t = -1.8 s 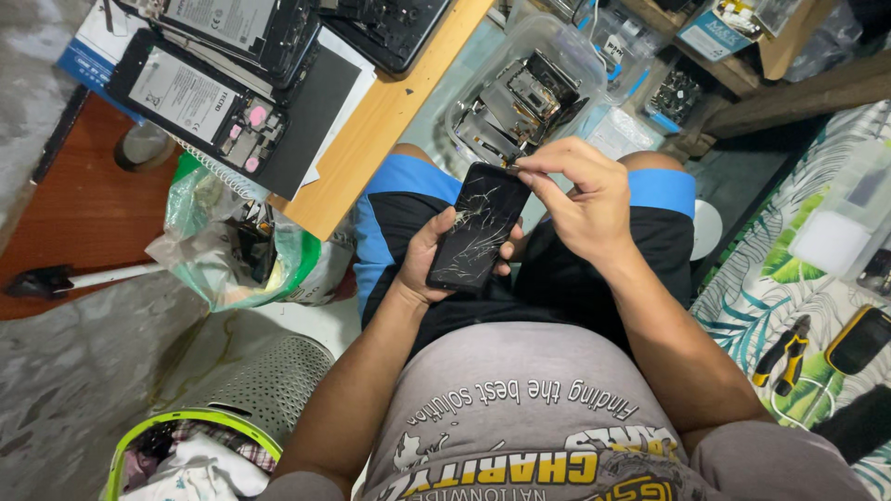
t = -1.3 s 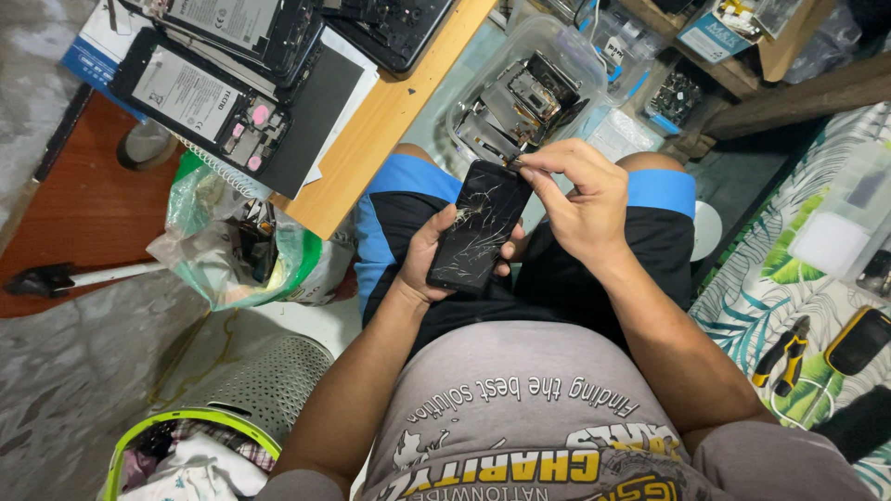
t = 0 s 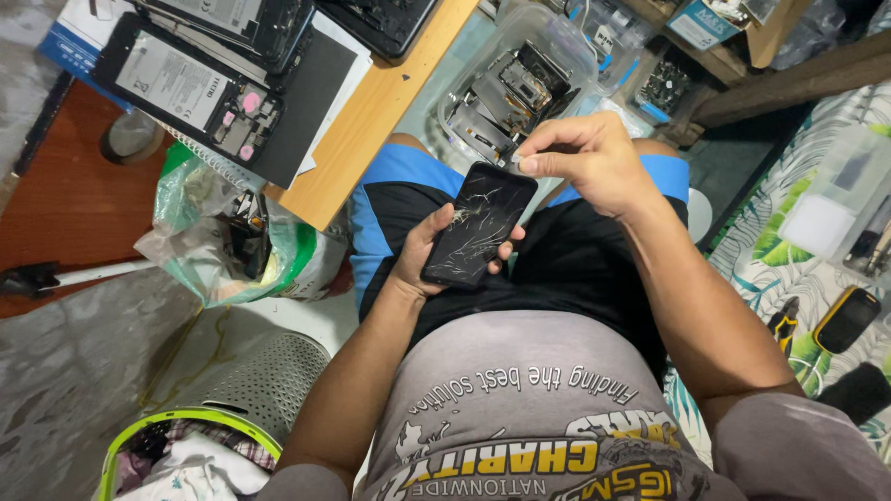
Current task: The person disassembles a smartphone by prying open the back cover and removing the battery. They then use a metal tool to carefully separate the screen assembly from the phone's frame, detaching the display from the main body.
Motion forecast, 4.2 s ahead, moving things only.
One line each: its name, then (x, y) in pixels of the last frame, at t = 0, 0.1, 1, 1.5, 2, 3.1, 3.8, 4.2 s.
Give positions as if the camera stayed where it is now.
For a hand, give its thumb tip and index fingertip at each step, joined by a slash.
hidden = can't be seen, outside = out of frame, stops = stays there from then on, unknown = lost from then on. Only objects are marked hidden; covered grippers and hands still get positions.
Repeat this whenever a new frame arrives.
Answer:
black smartphone with cracked screen: (479, 225) (480, 226) (475, 261) (476, 264) (479, 265) (481, 265) (475, 261) (474, 260)
small metal razor blade: (517, 160) (518, 162) (492, 238) (492, 244) (493, 239) (493, 239) (486, 246) (483, 244)
left hand: (445, 204)/(509, 205) (446, 205)/(509, 209) (509, 285)/(456, 211) (503, 282)/(456, 219) (503, 289)/(473, 240) (504, 279)/(484, 239) (498, 275)/(472, 230) (497, 276)/(472, 230)
right hand: (523, 166)/(522, 157) (526, 169)/(522, 158) (506, 247)/(503, 236) (503, 246)/(499, 238) (502, 246)/(499, 239) stops

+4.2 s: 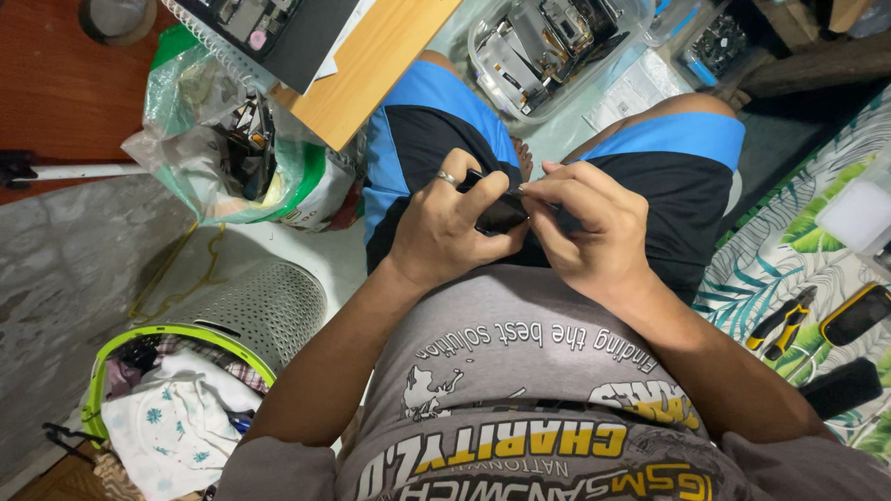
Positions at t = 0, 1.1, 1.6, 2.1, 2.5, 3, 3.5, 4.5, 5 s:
black smartphone with cracked screen: (500, 210) (500, 149) (488, 137) (483, 137) (483, 139) stops
small metal razor blade: (517, 192) (519, 125) (509, 111) (509, 118) (502, 120) (493, 125) (499, 121) hidden hidden
left hand: (521, 231)/(504, 174) (523, 170)/(510, 136) (517, 151)/(494, 100) (508, 144)/(483, 101) (511, 149)/(485, 104) (512, 149)/(486, 103) (512, 149)/(487, 106) stops
right hand: (531, 198)/(529, 187) (537, 136)/(532, 127) (519, 117)/(518, 105) (530, 125)/(527, 113) (513, 133)/(511, 121) (512, 144)/(499, 132) (511, 137)/(506, 123) (513, 136)/(499, 125) (517, 136)/(506, 125)

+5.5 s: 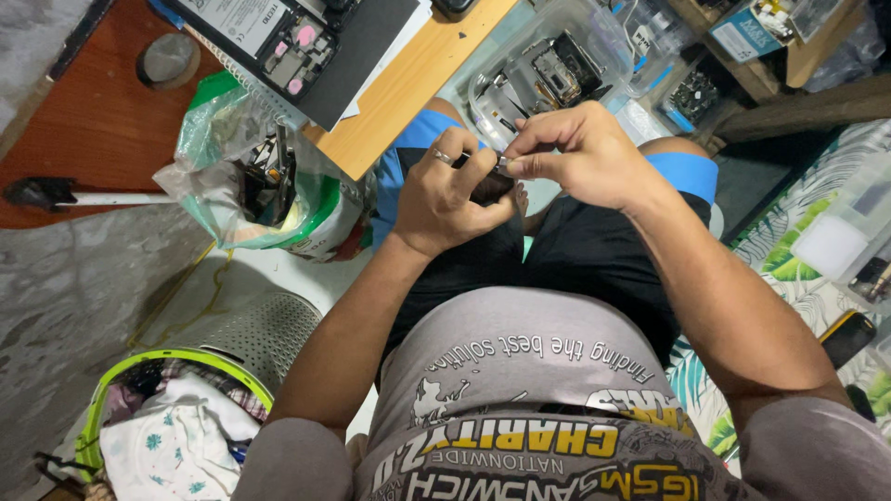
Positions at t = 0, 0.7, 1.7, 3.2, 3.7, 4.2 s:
right hand: (514, 171)/(512, 165) (512, 167)/(507, 163) (532, 176)/(527, 163) (523, 179)/(514, 172) (520, 176)/(513, 165) (520, 167)/(514, 163)

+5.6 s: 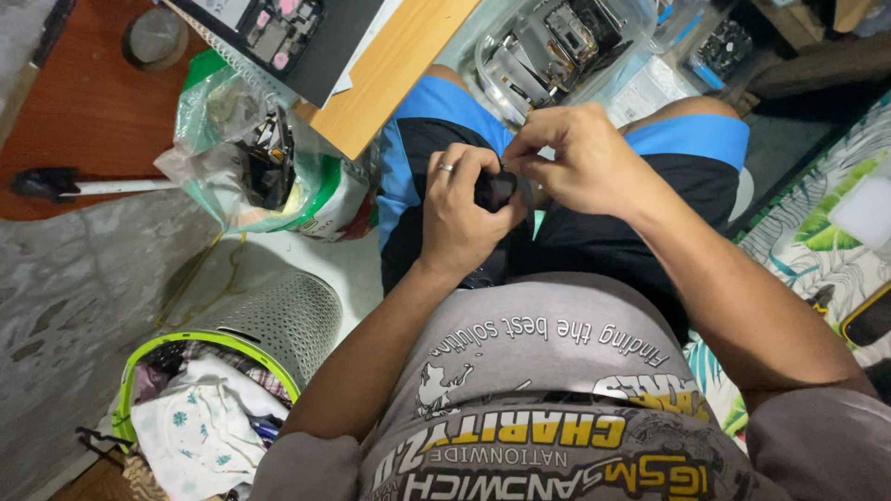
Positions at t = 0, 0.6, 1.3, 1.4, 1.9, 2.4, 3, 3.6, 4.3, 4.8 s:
black smartphone with cracked screen: (493, 199) (495, 200) (494, 206) (494, 206) (501, 226) (496, 226) (496, 229) (497, 227) (498, 232) (492, 228)
small metal razor blade: (503, 161) (510, 163) (510, 168) (513, 171) (512, 171) (512, 173) (512, 184) (509, 188) (508, 187) (520, 184)
left hand: (519, 189)/(494, 167) (517, 192)/(494, 169) (520, 205)/(492, 168) (517, 204)/(491, 167) (501, 185)/(491, 168) (494, 162)/(492, 168) (492, 164)/(489, 171) (492, 165)/(489, 173) (503, 171)/(488, 179) (491, 163)/(483, 177)
right hand: (516, 165)/(511, 156) (518, 166)/(513, 161) (518, 172)/(518, 165) (521, 172)/(520, 164) (520, 169)/(520, 165) (517, 177)/(517, 170) (517, 191)/(522, 191) (517, 195)/(518, 187) (515, 195)/(515, 183) (524, 197)/(527, 193)

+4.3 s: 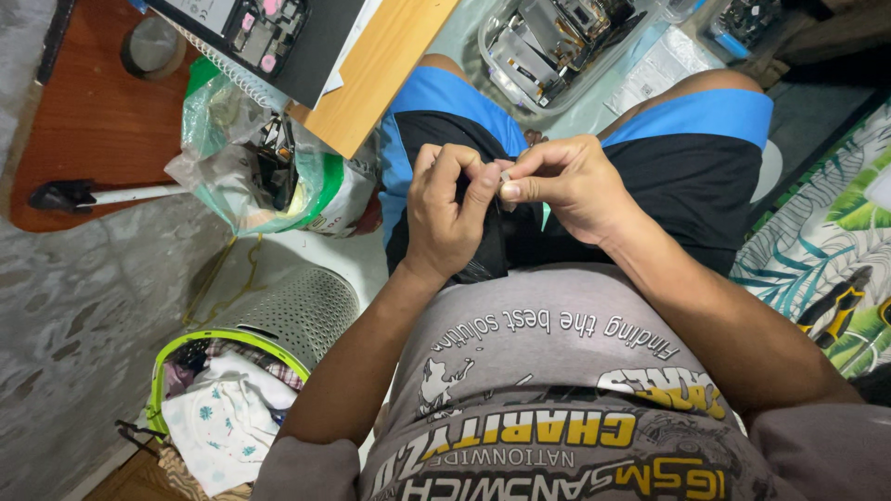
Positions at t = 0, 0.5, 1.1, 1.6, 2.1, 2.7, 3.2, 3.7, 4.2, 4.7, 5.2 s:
black smartphone with cracked screen: (491, 231) (485, 227) (488, 226) (489, 226) (491, 227) (489, 225) (488, 228) (478, 223) stops
small metal razor blade: (504, 182) (513, 180) (502, 189) (498, 182) (499, 184) (502, 181) (501, 181) (510, 186) (496, 191) stops
left hand: (494, 168)/(480, 176) (481, 160)/(475, 174) (483, 161)/(479, 176) (484, 163)/(482, 178) (488, 161)/(487, 178) (482, 154)/(482, 169) (495, 158)/(481, 171) (479, 159)/(461, 166) (480, 166)/(460, 174) (489, 165)/(461, 171) (494, 168)/(460, 163)
right hand: (511, 190)/(510, 178) (518, 193)/(521, 189) (508, 198)/(511, 191) (509, 192)/(508, 183) (510, 195)/(513, 187) (509, 190)/(520, 192) (508, 187)/(510, 203) (510, 199)/(524, 201) (496, 203)/(510, 206) (496, 213)/(509, 222) (497, 209)/(514, 217)

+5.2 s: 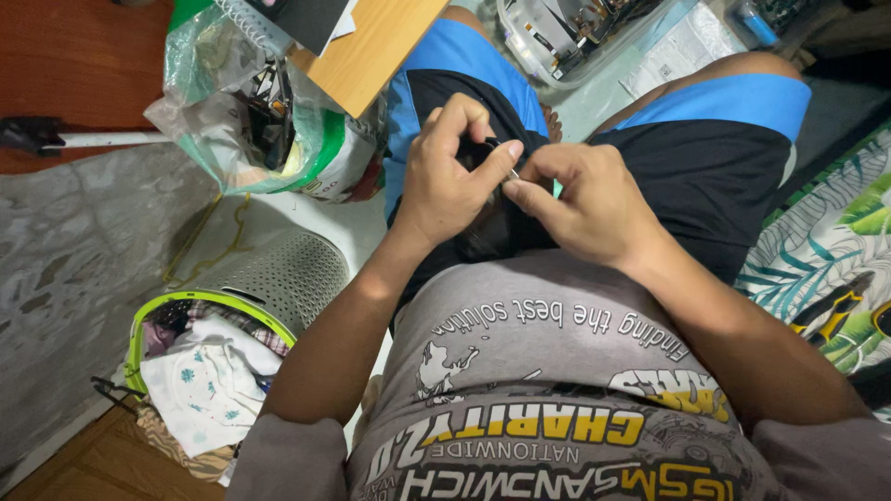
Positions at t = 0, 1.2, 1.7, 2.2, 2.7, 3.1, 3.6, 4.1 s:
black smartphone with cracked screen: (487, 206) (478, 199) (473, 194) (470, 183) (473, 160) (472, 148) stops
small metal razor blade: (514, 175) (504, 197) (505, 183) (498, 194) (505, 168) (508, 185) stops
left hand: (515, 145)/(479, 138) (492, 134)/(464, 130) (487, 123)/(458, 125) (474, 108)/(448, 112) (477, 64)/(450, 71) (475, 55)/(451, 64) (467, 52)/(450, 63) (472, 48)/(449, 58)
right hand: (513, 190)/(530, 199) (502, 197)/(508, 210) (510, 195)/(526, 201) (501, 209)/(518, 209) (509, 181)/(527, 187) (500, 185)/(512, 200) (502, 179)/(511, 194) (505, 195)/(529, 201)

